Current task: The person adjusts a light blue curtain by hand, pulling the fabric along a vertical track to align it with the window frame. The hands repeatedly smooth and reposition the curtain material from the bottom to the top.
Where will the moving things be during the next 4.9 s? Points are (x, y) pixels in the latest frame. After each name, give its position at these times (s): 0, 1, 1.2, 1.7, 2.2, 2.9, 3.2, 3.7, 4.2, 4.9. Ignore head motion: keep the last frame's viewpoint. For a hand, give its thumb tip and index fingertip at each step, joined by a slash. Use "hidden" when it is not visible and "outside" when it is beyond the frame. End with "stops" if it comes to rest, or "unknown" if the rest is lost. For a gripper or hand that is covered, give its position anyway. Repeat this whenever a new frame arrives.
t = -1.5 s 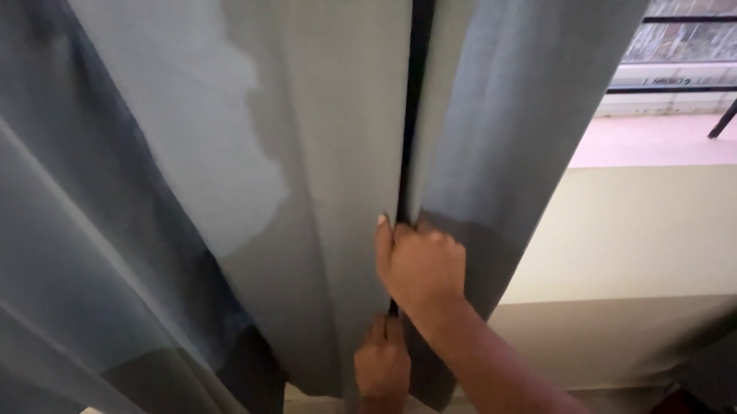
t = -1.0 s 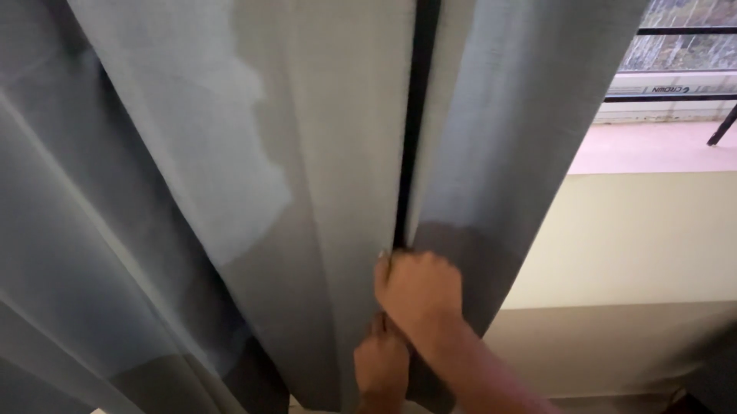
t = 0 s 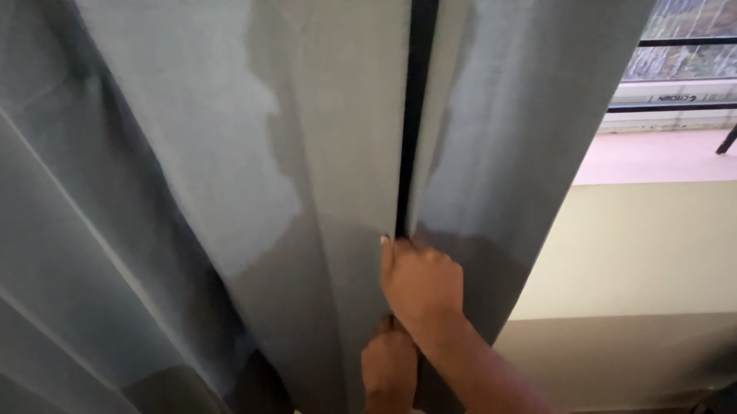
light blue-grey curtain panel: (374, 184) (373, 174) (373, 180) (375, 177) (374, 169) (380, 193) (376, 194) (378, 195) (386, 178) (376, 167)
left hand: (409, 339)/(400, 333) (410, 300)/(402, 286) (414, 304)/(405, 285) (420, 302)/(409, 284) (418, 306)/(408, 286) (410, 295)/(406, 278) (410, 290)/(407, 284) (411, 289)/(403, 272) (412, 241)/(407, 229) (433, 219)/(417, 205)
right hand: (386, 241)/(399, 262) (386, 232)/(399, 241) (385, 262)/(401, 269) (388, 240)/(401, 256) (393, 254)/(404, 261) (403, 227)/(414, 233) (400, 197)/(414, 206) (394, 207)/(405, 214) (401, 167)/(419, 191) (392, 150)/(407, 170)

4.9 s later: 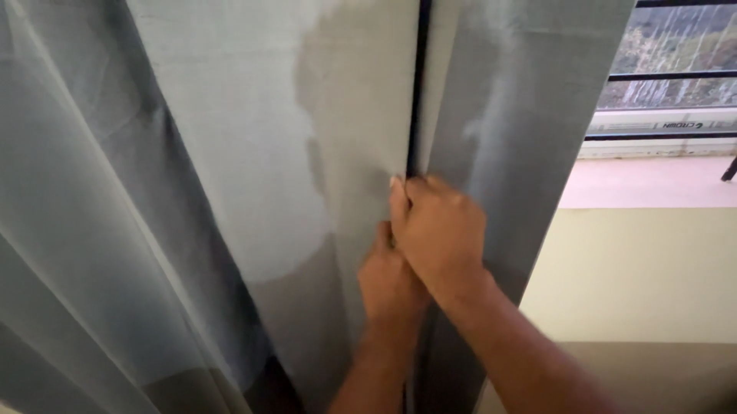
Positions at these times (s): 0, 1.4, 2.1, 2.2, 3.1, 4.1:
light blue-grey curtain panel: (382, 195) (378, 181) (383, 178) (383, 178) (376, 166) (375, 154)
left hand: (435, 245)/(421, 231) (425, 251)/(417, 241) (413, 260)/(406, 235) (411, 252)/(407, 242) (415, 226)/(408, 209) (418, 223)/(411, 218)
right hand: (396, 182)/(410, 200) (387, 198)/(408, 225) (387, 179)/(415, 210) (392, 155)/(418, 189) (390, 154)/(411, 177) (380, 98)/(400, 122)

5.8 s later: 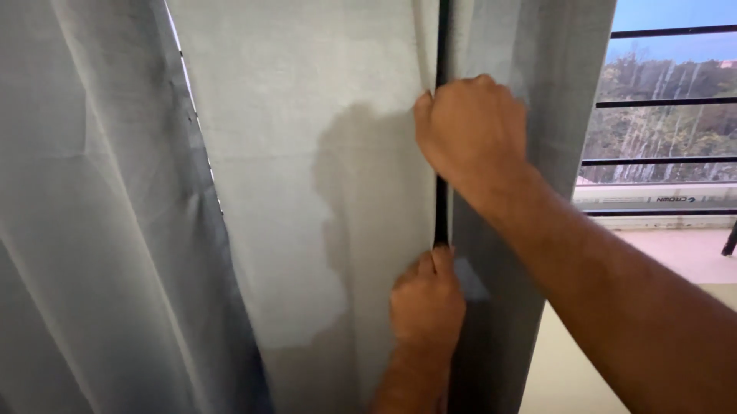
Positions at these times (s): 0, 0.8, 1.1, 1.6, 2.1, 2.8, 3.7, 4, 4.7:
light blue-grey curtain panel: (394, 207) (394, 199) (397, 199) (393, 188) (400, 184) (390, 191) (388, 171) (375, 166) (373, 158)
left hand: (449, 253)/(442, 263) (453, 265)/(447, 257) (452, 206)/(435, 204) (440, 216)/(429, 198) (448, 214)/(437, 198) (445, 284)/(439, 280) (458, 212)/(436, 233) (454, 203)/(427, 230) (437, 194)/(421, 215)
right hand: (421, 96)/(448, 123) (433, 57)/(449, 80) (437, 56)/(451, 77) (432, 70)/(451, 104) (432, 28)/(450, 56) (418, 146)/(434, 167) (409, 41)/(443, 61) (398, 35)/(419, 61) outside

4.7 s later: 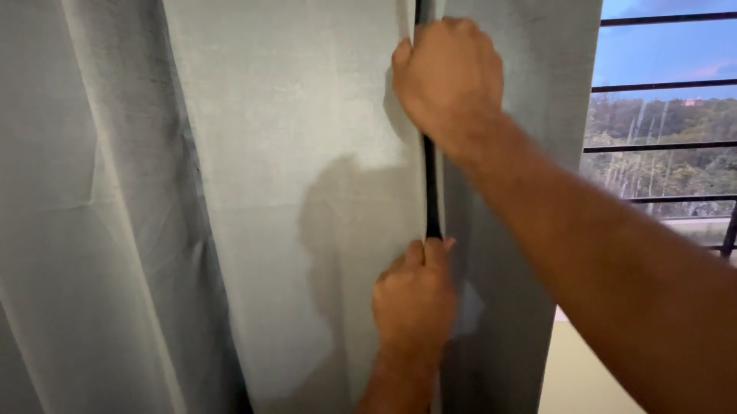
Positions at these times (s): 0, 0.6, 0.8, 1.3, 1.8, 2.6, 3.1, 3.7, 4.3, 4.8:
light blue-grey curtain panel: (389, 207) (387, 188) (386, 189) (388, 189) (382, 173) (374, 151) (382, 142) (374, 141) (373, 141) (382, 146)
left hand: (450, 241)/(435, 261) (451, 245)/(439, 264) (452, 248)/(438, 265) (428, 177)/(421, 174) (431, 165)/(417, 178) (429, 176)/(422, 182) (442, 176)/(431, 188) (437, 180)/(427, 189) (422, 179)/(414, 176) (443, 182)/(436, 178)
right hand: (403, 44)/(420, 57) (408, 3)/(427, 24) (413, 46)/(433, 83) (405, 95)/(428, 125) outside/(424, 19) outside outside (412, 30)/(424, 41) (404, 120)/(418, 142) (424, 5)/(442, 24)

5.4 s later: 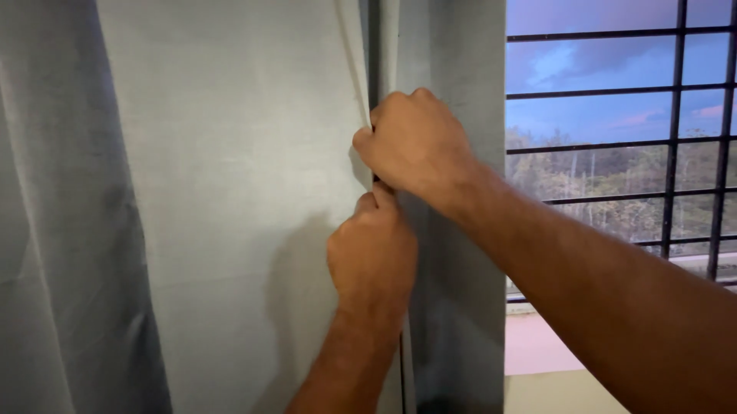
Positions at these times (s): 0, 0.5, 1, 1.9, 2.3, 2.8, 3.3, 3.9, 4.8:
light blue-grey curtain panel: (325, 207) (344, 205) (359, 220) (355, 115) (351, 132) (332, 117) (327, 108) (326, 74) (318, 46)
left hand: (389, 200)/(386, 200) (384, 190)/(383, 193) (387, 204)/(385, 203) (404, 202)/(396, 194) (396, 225)/(393, 228) (391, 216)/(380, 206) (389, 240)/(380, 243) (393, 222)/(384, 222) (398, 154)/(388, 145)
right hand: (369, 133)/(384, 149) (378, 145)/(387, 162) (386, 161)/(394, 173) (378, 123)/(399, 150) (375, 111)/(389, 143) (355, 100)/(370, 137) (344, 86)/(360, 122) (345, 1)/(370, 44) (358, 0)/(379, 29)

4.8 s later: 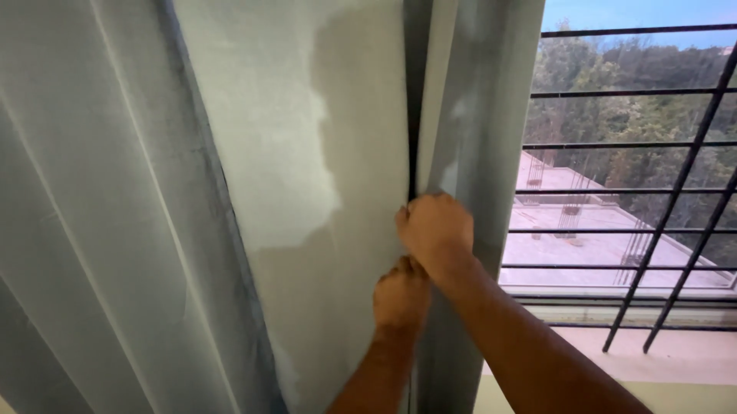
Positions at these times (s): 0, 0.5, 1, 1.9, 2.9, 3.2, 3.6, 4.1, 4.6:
light blue-grey curtain panel: (371, 205) (373, 195) (372, 185) (369, 177) (365, 164) (364, 160) (365, 160) (364, 150) (369, 141)
left hand: (420, 277)/(414, 269) (421, 278)/(415, 273) (426, 268)/(420, 262) (410, 230)/(409, 226) (404, 188)/(401, 184) (402, 192)/(404, 184) (409, 199)/(403, 177) (411, 196)/(413, 177) (418, 191)/(416, 185)
right hand: (402, 210)/(415, 218) (399, 200)/(411, 212) (408, 172)/(416, 185) (396, 152)/(408, 166) (391, 109)/(406, 125) (392, 86)/(404, 101) (386, 115)/(402, 126) (388, 74)/(403, 89) (400, 16)/(413, 31)

